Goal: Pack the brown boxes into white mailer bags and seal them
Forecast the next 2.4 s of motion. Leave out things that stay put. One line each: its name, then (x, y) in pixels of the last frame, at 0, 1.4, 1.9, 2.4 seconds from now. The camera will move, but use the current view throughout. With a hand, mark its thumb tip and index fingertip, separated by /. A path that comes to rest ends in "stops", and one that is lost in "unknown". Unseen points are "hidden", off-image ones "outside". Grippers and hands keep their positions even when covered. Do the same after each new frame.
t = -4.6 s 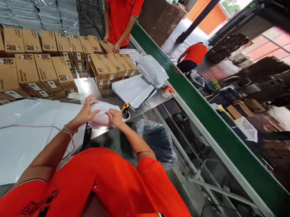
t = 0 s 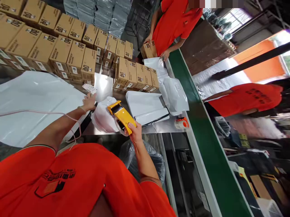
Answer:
filled white mailer package: (105, 116) (118, 121) (109, 122) (111, 117)
yellow tape dispenser: (122, 118) (134, 143) (114, 117) hidden
left hand: (97, 101)/(96, 96) (107, 119)/(120, 109) (100, 116)/(114, 101) (100, 115)/(113, 106)
right hand: (126, 124)/(126, 125) (135, 146)/(133, 146) (116, 114)/(116, 118) unknown

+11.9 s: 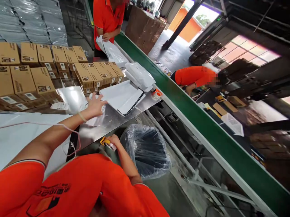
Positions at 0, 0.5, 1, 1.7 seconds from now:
filled white mailer package: (95, 112) (91, 118) stops
yellow tape dispenser: hidden (124, 133) (99, 129) (104, 143)
left hand: (102, 112)/(106, 105) (103, 133)/(106, 133) (84, 124)/(86, 117) (85, 137)/(90, 129)

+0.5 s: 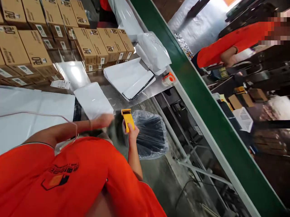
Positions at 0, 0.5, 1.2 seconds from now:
yellow tape dispenser: (128, 120) (103, 114) (107, 127)
left hand: (106, 118)/(109, 118) (87, 106)/(89, 99) (88, 120)/(93, 112)
right hand: (127, 122)/(127, 126) (101, 115)/(105, 120) (106, 130)/(109, 134)

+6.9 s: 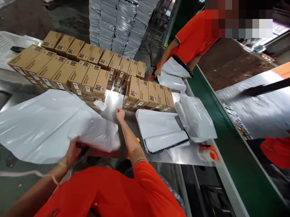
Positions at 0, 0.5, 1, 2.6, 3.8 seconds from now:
printed shipping label: (100, 105) (98, 108) (94, 131) (89, 167) (87, 161)
left hand: (82, 136)/(82, 137) (69, 152)/(71, 147) (101, 130)/(100, 127) (92, 157)/(90, 160) (95, 152)/(94, 151)
right hand: (116, 111)/(115, 110) (103, 109)/(102, 108) (110, 120)/(112, 120) (92, 158)/(93, 158) (94, 152)/(96, 151)

